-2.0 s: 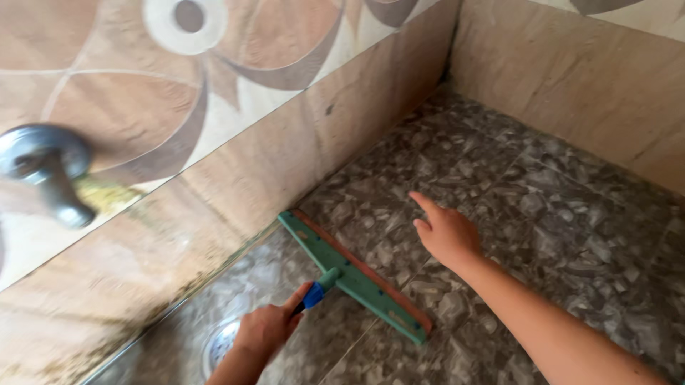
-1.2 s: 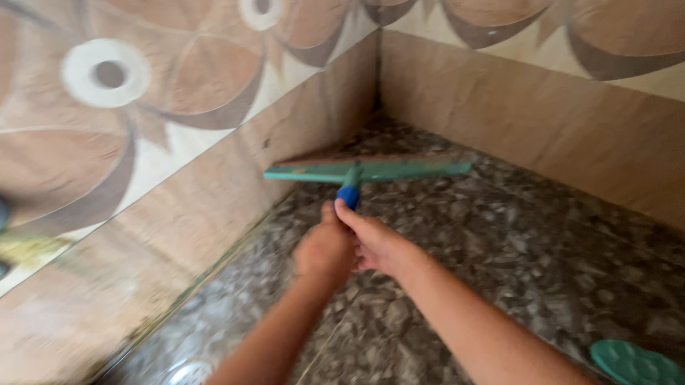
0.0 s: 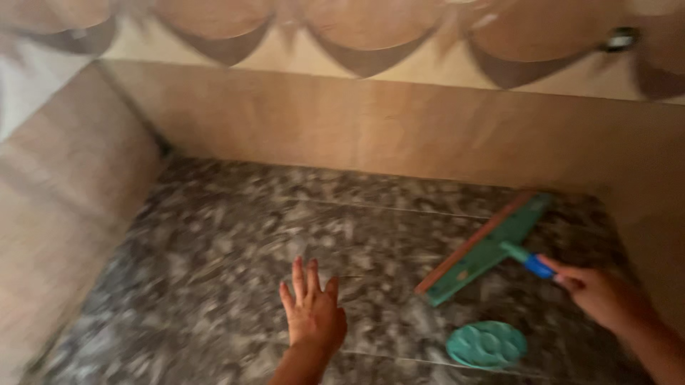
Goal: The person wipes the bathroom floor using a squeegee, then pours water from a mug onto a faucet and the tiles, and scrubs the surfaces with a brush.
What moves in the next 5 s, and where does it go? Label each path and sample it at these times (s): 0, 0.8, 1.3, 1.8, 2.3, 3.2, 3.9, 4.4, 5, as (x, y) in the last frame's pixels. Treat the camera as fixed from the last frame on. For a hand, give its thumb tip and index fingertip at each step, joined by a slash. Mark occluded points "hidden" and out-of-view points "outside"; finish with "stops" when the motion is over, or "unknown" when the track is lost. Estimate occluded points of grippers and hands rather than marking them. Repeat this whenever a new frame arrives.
green squeegee with blue handle: (496, 246) (564, 270) (632, 322) (592, 339) outside (643, 319) hidden hidden outside
teal oval soap dish: (487, 345) (444, 336) (361, 307) (396, 313) (482, 316) (505, 288) (479, 185) outside outside
left hand: (335, 311)/(332, 279) (425, 371)/(433, 322) (355, 344)/(349, 296) (371, 347)/(382, 300) (437, 350)/(462, 280) (472, 289)/(473, 269) (530, 216)/(518, 210) (616, 229)/(602, 224) outside
right hand: (565, 282)/(544, 266) (580, 332)/(584, 301) outside/(667, 371) outside/(611, 377) outside (658, 373)/(646, 346) unknown

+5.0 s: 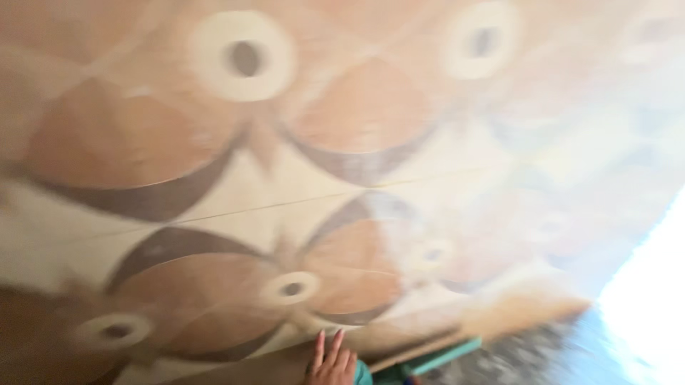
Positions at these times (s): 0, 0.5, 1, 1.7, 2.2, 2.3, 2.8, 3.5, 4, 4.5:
green squeegee with blue handle: (412, 364) (528, 362) (621, 328) (542, 342) (467, 377) (478, 369) outside outside outside outside
teal oval soap dish: (361, 374) (472, 374) (493, 317) (428, 308) (388, 333) (378, 332) (388, 329) (326, 373) (324, 379) (324, 379)
left hand: (351, 362)/(349, 356) (452, 373)/(473, 336) (472, 333)/(479, 290) (412, 334)/(416, 290) (366, 354)/(376, 316) (359, 352)/(369, 317) (398, 365)/(368, 323) (373, 365)/(361, 328) outside/(411, 359) outside
right hand: (413, 381)/(410, 341) outside outside/(645, 368) outside/(550, 364) outside outside outside outside outside outside

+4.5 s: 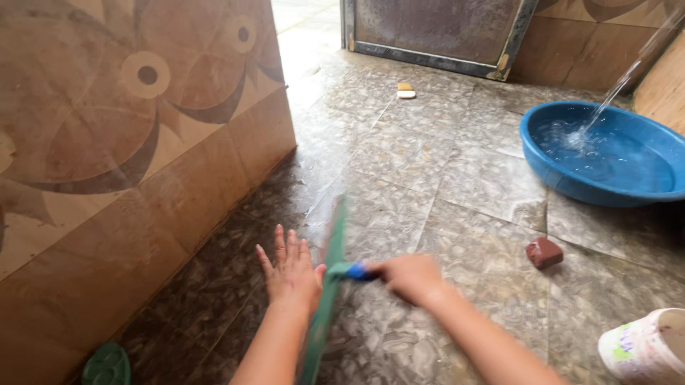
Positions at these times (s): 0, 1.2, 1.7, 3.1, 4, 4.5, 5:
green squeegee with blue handle: (333, 273) (405, 215) (399, 209) (412, 269) (448, 312) (389, 327) (376, 351)
left hand: (322, 267)/(301, 238) (350, 261)/(335, 232) (343, 252)/(326, 228) (429, 233)/(424, 202) (436, 271)/(437, 238) (399, 247)/(406, 211) (418, 339)/(418, 334)
right hand: (389, 279)/(368, 270) (435, 242)/(426, 227) (414, 237)/(408, 223) (438, 307)/(427, 292) (483, 370)/(478, 346) (427, 373)/(420, 351) (439, 304)/(447, 296)

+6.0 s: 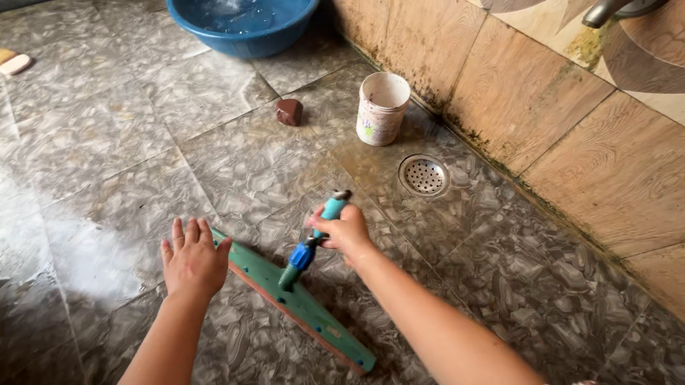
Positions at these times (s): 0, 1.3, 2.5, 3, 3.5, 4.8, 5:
green squeegee with blue handle: (287, 291) (392, 217) (151, 192) outside (124, 186) (200, 104) (195, 102)
left hand: (229, 236)/(201, 215) (211, 246)/(190, 222) (42, 275)/outside outside (86, 257)/(40, 247) (227, 165)/(210, 127) (230, 133)/(219, 114)
right hand: (319, 216)/(324, 208) (446, 165)/(457, 165) (223, 129)/(231, 122) (24, 249)/(32, 237) (196, 141)/(200, 135) (235, 112)/(238, 113) (240, 96)/(243, 100)

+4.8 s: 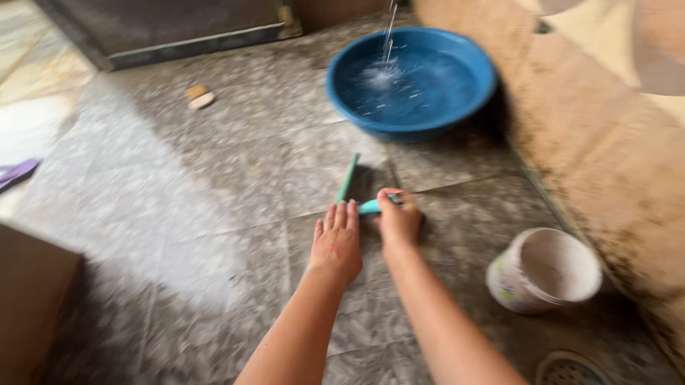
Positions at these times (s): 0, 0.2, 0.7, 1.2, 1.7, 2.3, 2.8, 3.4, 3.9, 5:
green squeegee with blue handle: (347, 195) (342, 193) (300, 176) (289, 179) stops
white printed plastic mug: (542, 272) (542, 272) (534, 241) (371, 146) (205, 75) (344, 24) (455, 69) (405, 84) (309, 45) (102, 169)
dark reddish-brown soap block: (428, 198) (428, 198) (428, 198) (428, 198) (428, 198) (428, 198) (428, 198) (419, 202) (316, 159) hidden
left hand: (351, 245)/(348, 202) (365, 210)/(360, 188) (343, 192)/(349, 185) (362, 211)/(366, 207) (328, 162)/(333, 159) (330, 161)/(333, 161) (362, 197)/(360, 180) (433, 253)/(447, 228) (347, 189)/(329, 183) (177, 257)/(167, 252)
right hand: (377, 194)/(380, 194) (388, 184)/(389, 183) (528, 273)/(536, 262) (411, 161)/(421, 158) (301, 93)/(290, 106) (403, 17)/(409, 23) (466, 110)/(466, 112) (412, 113)/(407, 118) (354, 84)/(332, 81) (155, 193)/(144, 196)

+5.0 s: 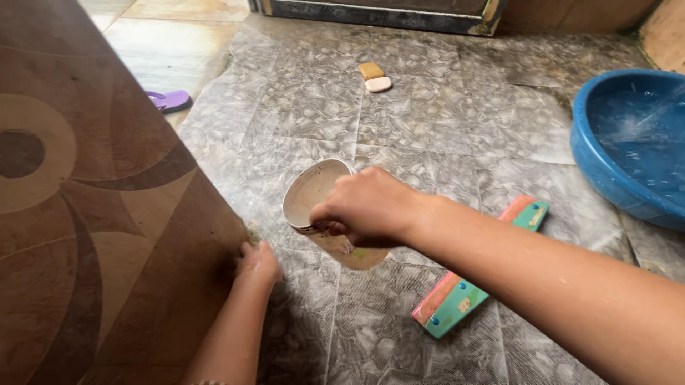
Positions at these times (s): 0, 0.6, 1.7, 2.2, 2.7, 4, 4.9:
green squeegee with blue handle: (476, 276) (476, 276) (472, 238) (376, 216) (658, 368) (583, 327) outside
white printed plastic mug: (334, 212) (352, 292) (294, 178) (301, 167) (301, 167) hidden hidden
left hand: (276, 259)/(265, 247) (331, 220)/(346, 235) (296, 205)/(281, 178) (373, 197)/(360, 163) (480, 236)/(473, 196) (512, 267)/(493, 227) (536, 289)/(519, 247)
right hand: (344, 235)/(328, 232) (374, 229)/(362, 228) (535, 301)/(534, 268) (425, 239)/(403, 224) outside (671, 384)/(653, 367) outside

